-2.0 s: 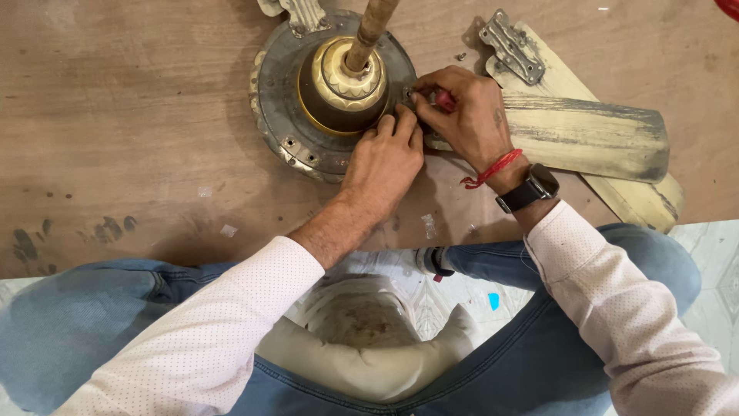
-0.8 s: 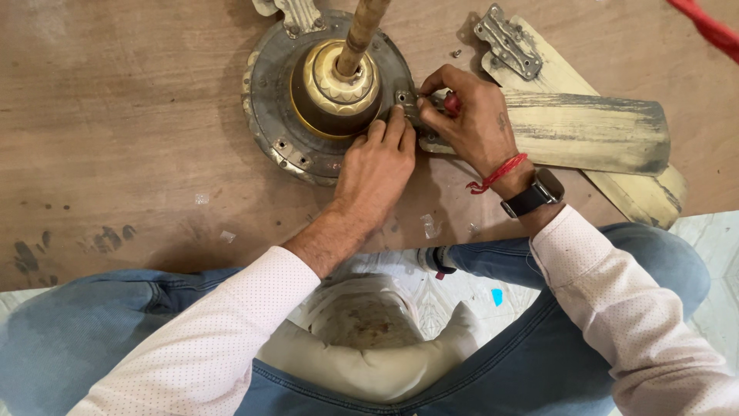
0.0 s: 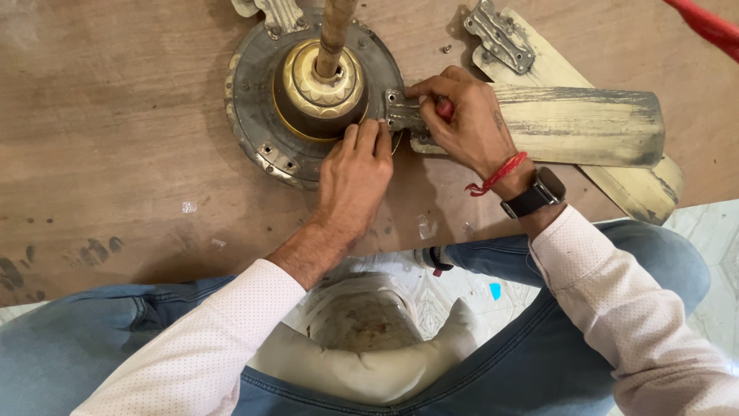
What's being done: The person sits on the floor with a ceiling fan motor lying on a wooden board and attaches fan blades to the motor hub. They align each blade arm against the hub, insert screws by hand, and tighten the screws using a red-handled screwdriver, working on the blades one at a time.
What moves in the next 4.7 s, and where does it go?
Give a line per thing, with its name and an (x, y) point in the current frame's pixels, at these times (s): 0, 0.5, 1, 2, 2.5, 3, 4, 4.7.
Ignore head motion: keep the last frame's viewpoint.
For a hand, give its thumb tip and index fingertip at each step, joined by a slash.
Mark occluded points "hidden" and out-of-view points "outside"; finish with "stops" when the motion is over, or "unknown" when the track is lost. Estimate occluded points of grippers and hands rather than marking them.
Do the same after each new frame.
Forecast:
red-handled screwdriver: (443, 109) (440, 116) (436, 119) stops
right hand: (426, 96)/(411, 88) (398, 136)/(406, 95) (398, 126)/(405, 88) (402, 123)/(406, 88) (399, 124)/(403, 92) stops

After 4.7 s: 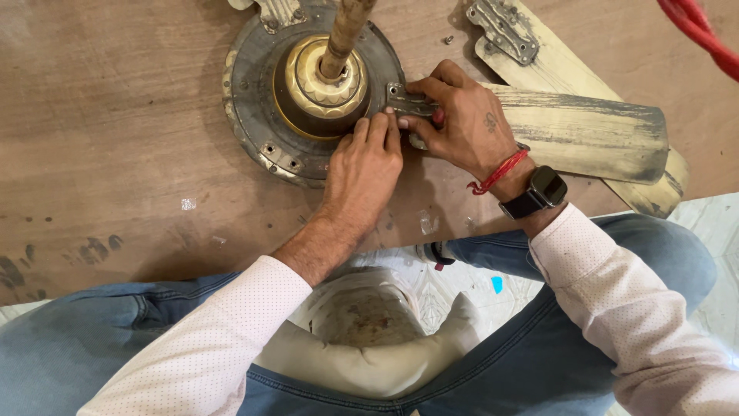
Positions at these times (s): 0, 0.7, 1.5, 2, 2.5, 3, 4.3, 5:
red-handled screwdriver: (438, 117) (436, 116) (436, 114) (435, 111) (434, 111) (435, 110) (433, 112) (438, 99)
left hand: (382, 154)/(386, 109) (382, 157)/(385, 117) (381, 157)/(385, 117) (379, 157)/(383, 120) (379, 157)/(385, 121) (381, 155)/(385, 120) (375, 161)/(385, 120) (383, 158)/(384, 129)
right hand: (404, 122)/(411, 89) (402, 125)/(406, 87) (402, 118)/(406, 85) (403, 118)/(407, 84) (403, 119)/(405, 85) (401, 119)/(405, 84) (400, 119)/(405, 84) (410, 83)/(402, 69)

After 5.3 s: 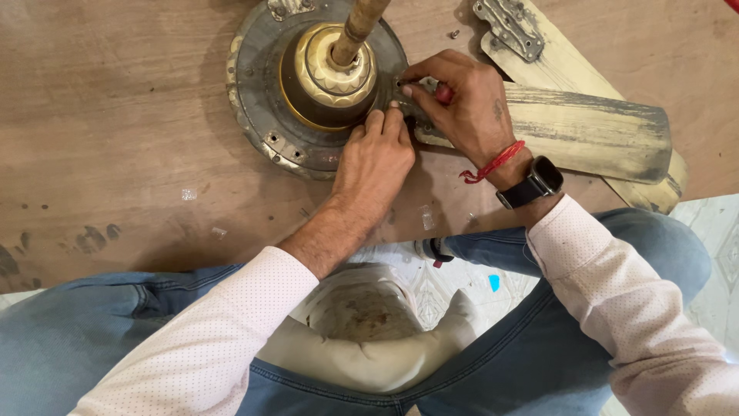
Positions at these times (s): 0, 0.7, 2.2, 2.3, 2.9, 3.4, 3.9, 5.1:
red-handled screwdriver: (443, 94) (441, 98) (441, 97) (440, 98) (442, 92) (443, 94) (469, 75) (475, 64)
right hand: (406, 88)/(408, 72) (414, 89)/(405, 73) (408, 87)/(406, 75) (411, 88)/(406, 75) (407, 88)/(408, 70) (408, 88)/(411, 76) (444, 68)/(439, 48) (474, 53)/(501, 41)

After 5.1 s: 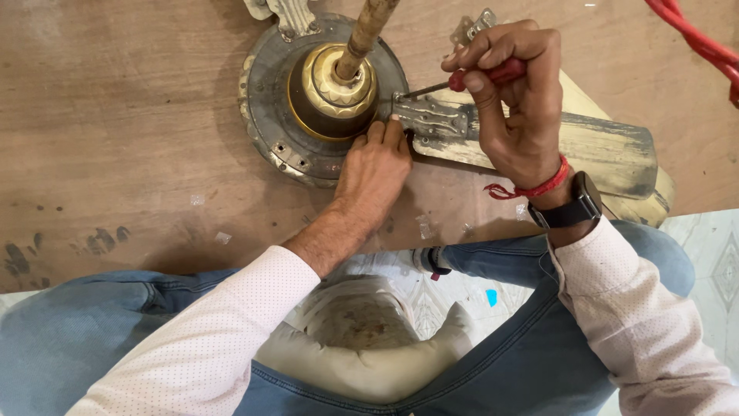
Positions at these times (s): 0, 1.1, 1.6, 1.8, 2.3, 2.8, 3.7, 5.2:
red-handled screwdriver: (468, 80) (451, 89) (446, 90) (445, 92) (446, 90) (444, 93) (454, 90) (455, 99)
left hand: (381, 172)/(388, 146) (381, 172)/(389, 146) (387, 164)/(390, 145) (393, 164)/(394, 146) (387, 164)/(391, 143) (389, 163)/(392, 143) (382, 163)/(387, 143) (382, 158)/(391, 114)
right hand: (467, 70)/(491, 60) (454, 87)/(459, 70) (436, 96)/(451, 61) (449, 89)/(453, 52) (454, 99)/(492, 77) (447, 97)/(481, 76) (461, 87)/(513, 70) (467, 110)/(512, 98)

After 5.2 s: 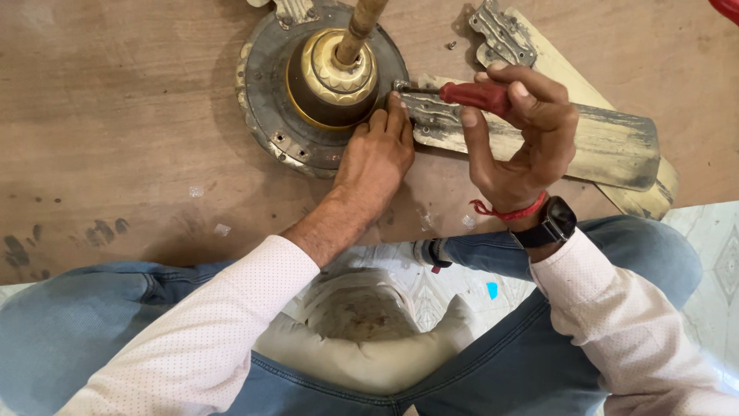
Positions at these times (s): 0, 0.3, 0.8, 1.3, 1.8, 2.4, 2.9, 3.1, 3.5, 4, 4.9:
red-handled screwdriver: (457, 94) (460, 92) (479, 89) (484, 95) (478, 119) (465, 131) (470, 116) (467, 106) (508, 81) (557, 39) (448, 96)
cream fan blade with dark streaks: (570, 141) (570, 141) (570, 141) (570, 141) (570, 141) (570, 141) (570, 141) (570, 141) (570, 141) (570, 141) (546, 132)
small metal screw: (398, 87) (400, 91) (415, 99) hidden hidden hidden hidden hidden hidden hidden hidden
left hand: (385, 155)/(394, 111) (385, 154)/(394, 113) (387, 153)/(397, 113) (393, 150)/(408, 110) (391, 160)/(407, 109) (391, 146)/(404, 105) stops
right hand: (469, 105)/(514, 92) (480, 102)/(521, 79) (489, 96)/(527, 74) (489, 103)/(528, 70) (479, 131)/(511, 122) (463, 144)/(486, 137) (469, 128)/(498, 116) (468, 122)/(490, 113) (527, 70)/(558, 48) (563, 16)/outside (427, 118)/(427, 88)

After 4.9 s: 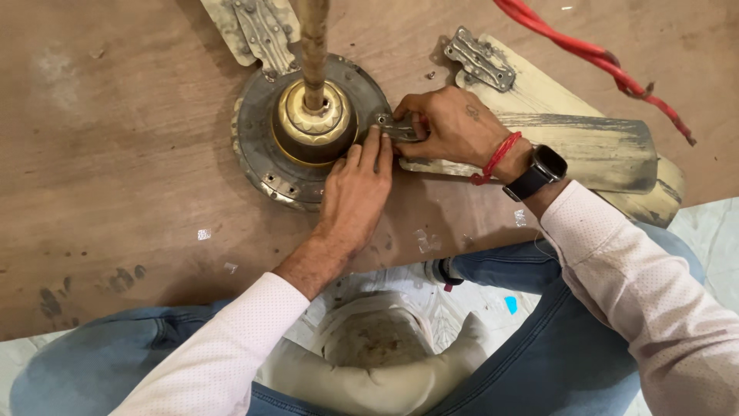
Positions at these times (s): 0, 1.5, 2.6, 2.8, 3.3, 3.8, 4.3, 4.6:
red-handled screwdriver: (424, 122) (424, 122) (441, 111) (445, 109) (422, 125) (422, 184) (491, 182) (489, 183)
cream fan blade with dark streaks: (533, 146) (561, 138) (577, 139) (549, 135) (530, 143) stops
left hand: (366, 197)/(379, 135) (364, 186)/(376, 137) (367, 190)/(377, 148) (364, 191)/(375, 148) (369, 179)/(376, 137) (365, 191)/(376, 142) stops
right hand: (405, 147)/(403, 117) (407, 130)/(403, 117) (443, 130)/(449, 95) (417, 139)/(419, 95) (400, 149)/(393, 109) (407, 205)/(400, 187) (413, 210)/(417, 202) (402, 207)/(414, 203)

